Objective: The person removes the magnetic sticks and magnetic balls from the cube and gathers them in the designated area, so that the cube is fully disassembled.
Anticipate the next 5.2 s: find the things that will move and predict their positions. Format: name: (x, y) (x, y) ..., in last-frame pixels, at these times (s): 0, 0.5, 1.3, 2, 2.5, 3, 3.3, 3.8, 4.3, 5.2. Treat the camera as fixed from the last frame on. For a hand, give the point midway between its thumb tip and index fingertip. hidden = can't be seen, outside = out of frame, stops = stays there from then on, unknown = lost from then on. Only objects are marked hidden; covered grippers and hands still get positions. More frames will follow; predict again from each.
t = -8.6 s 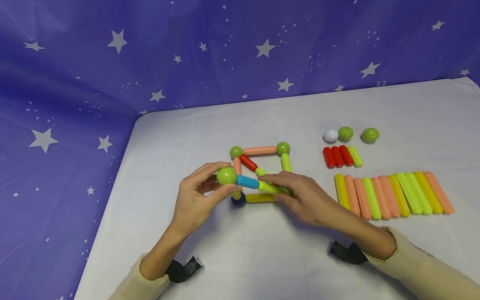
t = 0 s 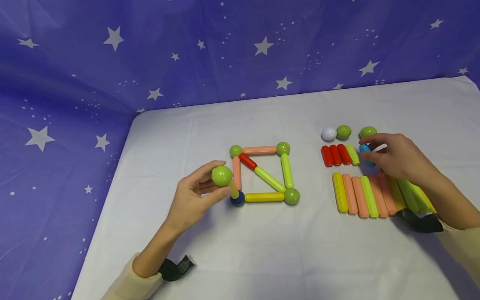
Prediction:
green magnetic ball: (222, 176) (220, 177) (225, 176) (226, 176) (237, 153) (305, 133) (367, 122) (387, 130) (384, 133) (384, 134)
left hand: (226, 179) (226, 180) (231, 186) (228, 186) (232, 188) (231, 191) (232, 192) (236, 195) (238, 198) (240, 200)
right hand: (360, 149) (361, 149) (292, 171) (220, 181) (229, 159) (302, 133) (362, 122) (384, 126) (382, 131) (382, 130)

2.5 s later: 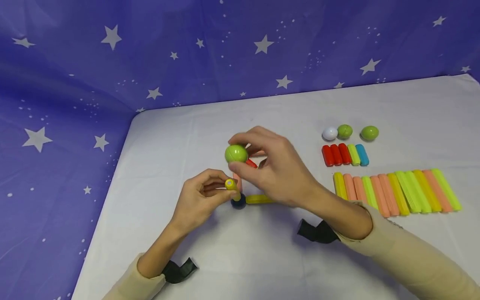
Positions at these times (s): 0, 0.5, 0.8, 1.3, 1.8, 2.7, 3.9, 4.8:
green magnetic ball: (236, 154) (307, 133) (369, 122) (389, 129) (386, 133) stops
left hand: (232, 189) (231, 191) (232, 193) (236, 196) (238, 198) (240, 201) (238, 202) (240, 197)
right hand: (228, 160) (303, 133) (364, 121) (386, 126) (384, 130) (384, 129) (362, 130) (225, 192)

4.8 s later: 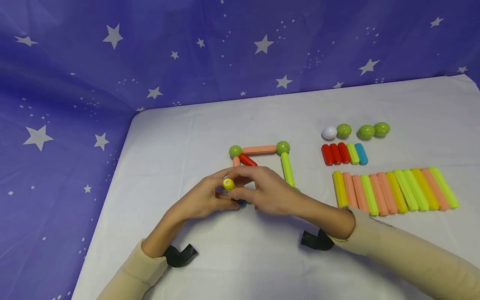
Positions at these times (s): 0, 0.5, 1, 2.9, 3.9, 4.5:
long yellow magnetic stick: (231, 187) (238, 179) (290, 176) hidden (457, 183) (457, 183)
right hand: (226, 190) (232, 175) (284, 170) unknown

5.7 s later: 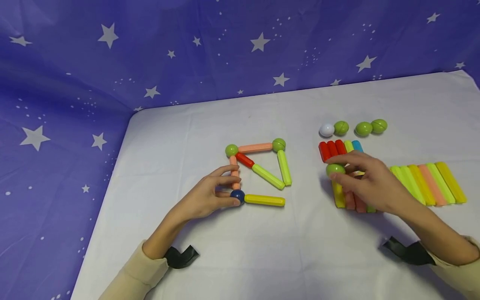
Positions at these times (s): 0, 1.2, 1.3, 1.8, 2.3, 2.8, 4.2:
green magnetic ball: (335, 171) (397, 124) (398, 124) (400, 126) stops
right hand: (329, 171) (400, 121) (401, 118) (352, 132) (283, 163) (278, 161) (279, 164)

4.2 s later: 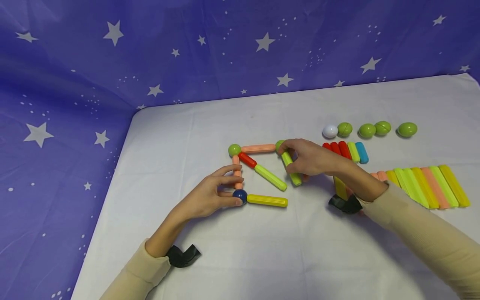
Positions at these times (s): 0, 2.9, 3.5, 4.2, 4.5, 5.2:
long lime-green magnetic stick: (291, 168) (464, 188) stops
long yellow magnetic stick: (268, 201) (268, 201) (268, 201) (268, 207) (267, 209) (284, 198)
right hand: (282, 164) (428, 155) (286, 205) (264, 210) (263, 211) (280, 200)

